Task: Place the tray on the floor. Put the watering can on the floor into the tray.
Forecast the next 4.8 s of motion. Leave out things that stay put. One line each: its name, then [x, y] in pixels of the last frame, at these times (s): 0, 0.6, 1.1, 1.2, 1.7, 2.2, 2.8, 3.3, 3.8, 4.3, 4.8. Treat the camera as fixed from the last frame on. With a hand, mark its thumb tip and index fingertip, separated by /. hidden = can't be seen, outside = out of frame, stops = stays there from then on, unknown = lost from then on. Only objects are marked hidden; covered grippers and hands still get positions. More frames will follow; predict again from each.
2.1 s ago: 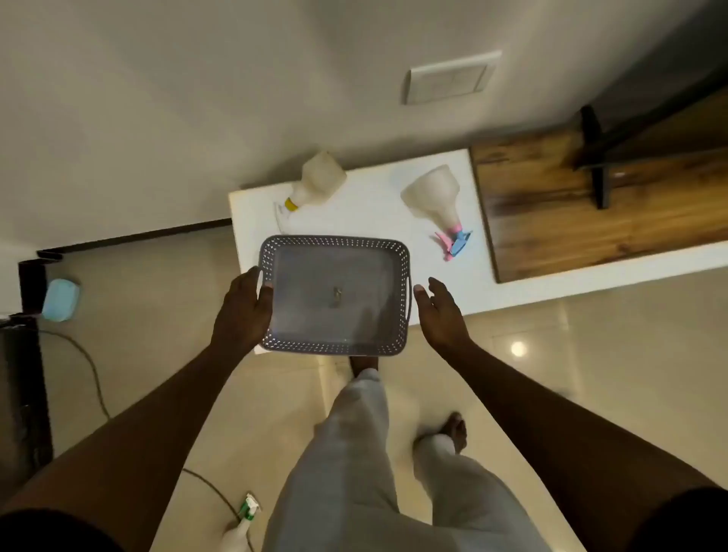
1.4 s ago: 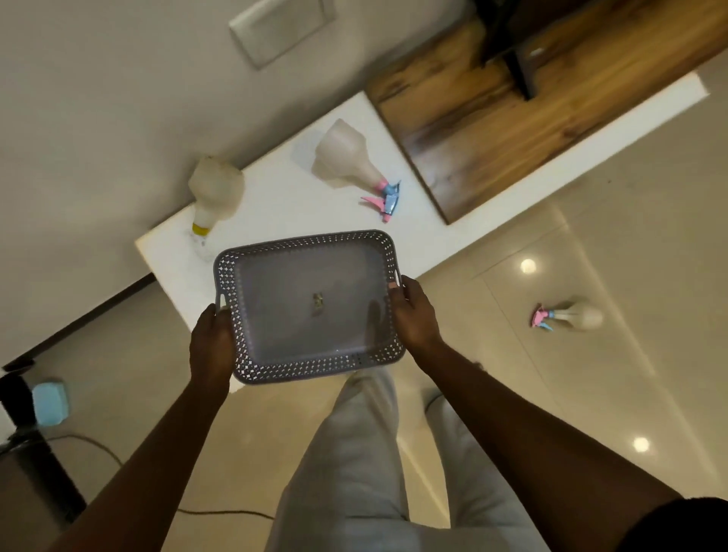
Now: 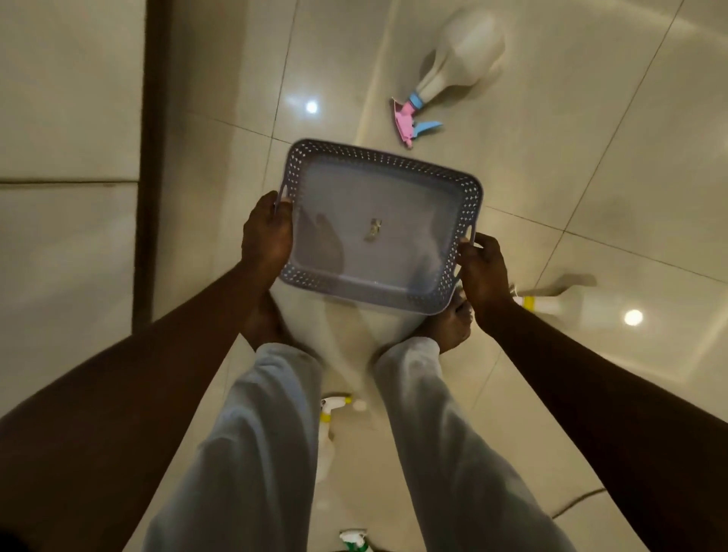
spray bottle with pink head and blue trigger: [449, 68] [449, 68] [449, 68] [449, 68] [453, 58] [409, 118] [324, 179] [332, 180] [329, 185] stops
left hand: [283, 200]/[281, 194] [290, 193]/[272, 179] [371, 79]/[368, 76] [384, 78]/[392, 92] [393, 100]/[402, 106] [350, 116]/[355, 99] [315, 165]/[307, 158] [328, 175]/[320, 162] [349, 191]/[316, 143] [515, 280]/[518, 250] [511, 311]/[493, 288]
right hand: [465, 239]/[468, 237] [465, 229]/[474, 229] [479, 94]/[527, 54] [465, 68]/[518, 17] [453, 43]/[499, 4] [431, 101]/[462, 102] [339, 179]/[344, 176] [340, 177]/[340, 179] [383, 194]/[395, 189] [587, 271]/[610, 256] [570, 308]/[613, 300]

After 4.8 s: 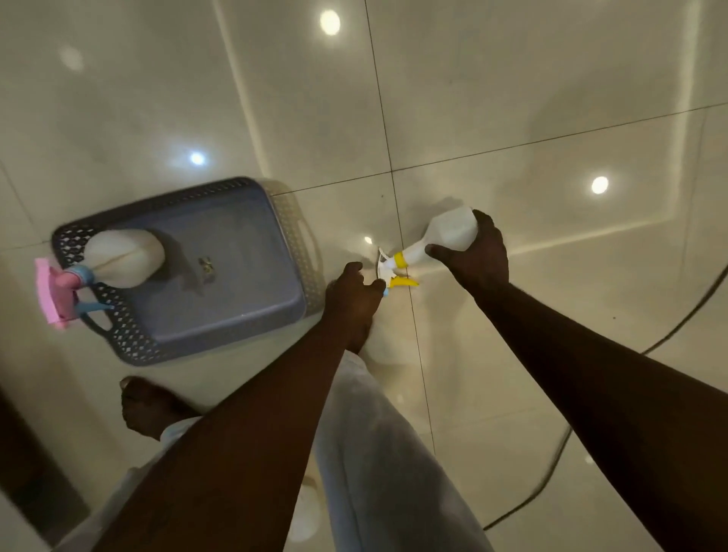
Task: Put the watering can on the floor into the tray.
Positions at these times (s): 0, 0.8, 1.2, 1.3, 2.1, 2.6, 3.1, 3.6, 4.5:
spray bottle with yellow trigger and blue nozzle: [432, 241] [344, 246] [188, 262] [168, 265] [175, 236] stops
left hand: [383, 280]/[362, 264] [273, 308]/[269, 297] [117, 335]/[109, 326] [100, 327]/[77, 321] [139, 263]/[122, 254] [40, 286]/[38, 288] outside outside outside
right hand: [427, 248]/[471, 214] [340, 233]/[389, 207] [190, 238]/[228, 219] [176, 243]/[207, 230] [180, 231]/[188, 228] [153, 242]/[167, 235] outside outside outside

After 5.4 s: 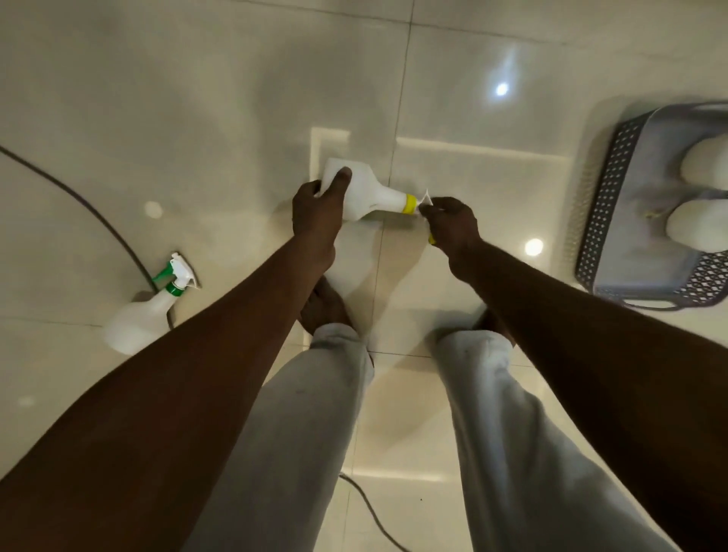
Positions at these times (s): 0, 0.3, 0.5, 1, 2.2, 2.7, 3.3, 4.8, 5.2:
spray bottle with yellow collar and yellow nozzle: [370, 193] [427, 186] [515, 181] [697, 194] [689, 152] [677, 153] stops
spray bottle with green trigger: [148, 313] [148, 313] [148, 313] [148, 313] [148, 313] [148, 313] [148, 313] [130, 274] [272, 225]
left hand: [349, 172]/[332, 182] [414, 143]/[394, 153] [524, 125]/[490, 137] outside/[695, 179] [687, 145]/[685, 155] [525, 158]/[525, 156] [104, 326]/[111, 314] [65, 266]/[86, 267] [221, 185]/[228, 192]
right hand: [423, 203]/[424, 204] [494, 238]/[485, 234] [584, 259]/[576, 251] outside outside [643, 173]/[614, 173] [192, 243]/[185, 242] [145, 235]/[144, 213] [305, 221]/[299, 203]

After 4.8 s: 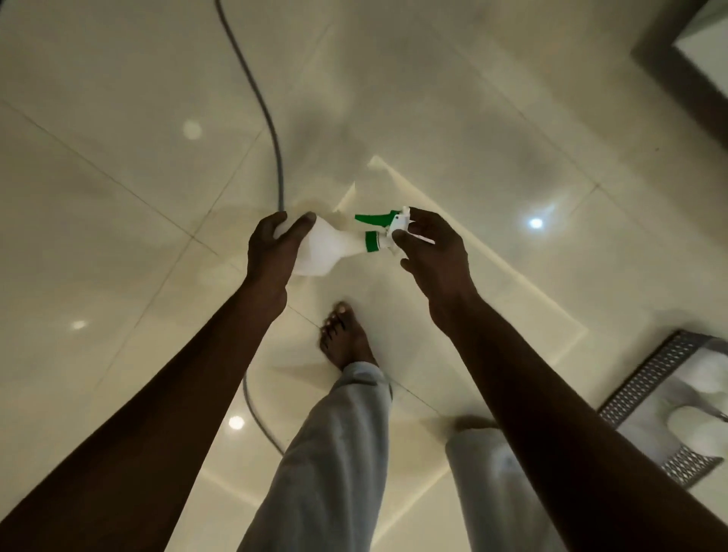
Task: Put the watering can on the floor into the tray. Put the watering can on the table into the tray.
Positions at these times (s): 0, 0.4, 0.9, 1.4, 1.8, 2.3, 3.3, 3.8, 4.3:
spray bottle with green trigger: [336, 242] [515, 290] [705, 400] outside [716, 428] [706, 418] [715, 423] stops
left hand: [311, 213]/[289, 211] [493, 240]/[483, 243] [688, 360]/[652, 354] outside/[696, 424] [706, 436]/[689, 418] [699, 431]/[684, 406] outside unknown
right hand: [400, 234]/[402, 215] [612, 326]/[608, 310] outside outside outside outside outside unknown

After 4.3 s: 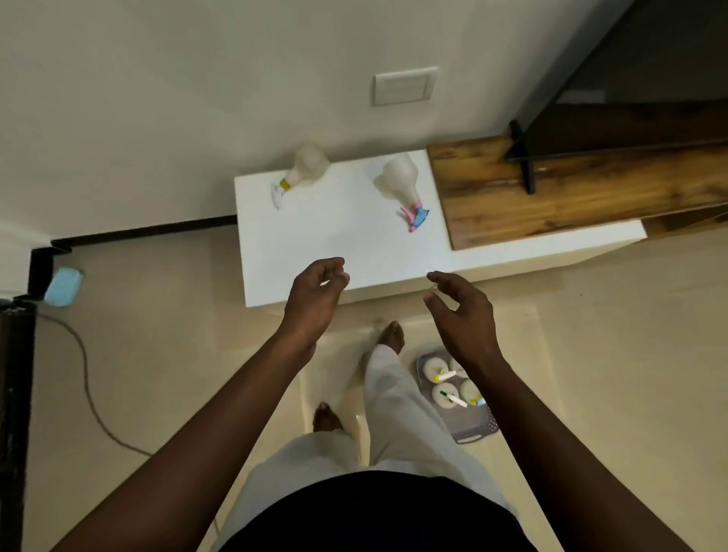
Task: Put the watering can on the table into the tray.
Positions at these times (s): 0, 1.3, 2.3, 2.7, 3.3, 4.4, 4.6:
spray bottle with blue head and pink trigger: [404, 189] [405, 181] [476, 257] [506, 394] [492, 456] [485, 424] [487, 422]
left hand: [345, 275]/[346, 262] [395, 167]/[384, 167] [478, 237]/[473, 242] [513, 386]/[506, 382] [482, 455]/[482, 452] [483, 428]/[481, 430] [487, 425]/[484, 428]
right hand: [430, 293]/[429, 274] [413, 192]/[421, 186] [470, 264]/[484, 268] [500, 399]/[512, 407] [492, 456]/[496, 465] [486, 420]/[495, 428] [489, 418]/[498, 427]

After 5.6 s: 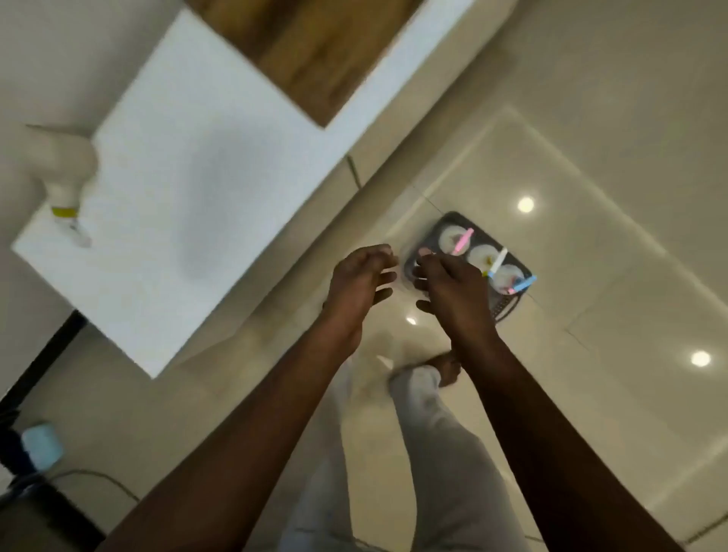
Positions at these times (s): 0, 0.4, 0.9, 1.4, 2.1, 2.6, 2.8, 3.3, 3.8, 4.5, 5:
spray bottle with white head and yellow collar: [63, 176] [63, 176] [63, 176] [59, 173] [95, 134] [320, 174] [413, 228] [496, 330] [490, 322] [481, 310] [485, 308]
left hand: [389, 251]/[394, 249] [156, 222]/[169, 216] [35, 246]/[40, 245] [40, 227]/[54, 229] [43, 204]/[45, 186] [223, 181]/[228, 155] [353, 227]/[358, 197] [505, 353]/[509, 330] [501, 344]/[503, 328] [494, 327]/[489, 314] [503, 327]/[495, 311]
right hand: [425, 248]/[414, 274] [200, 189]/[206, 209] [52, 156]/[86, 148] [13, 145]/[36, 109] [43, 97]/[71, 80] [357, 169]/[364, 157] [449, 233]/[451, 226] [523, 333]/[514, 328] [502, 325]/[500, 324] [493, 314]/[486, 314] [501, 316]/[493, 316]

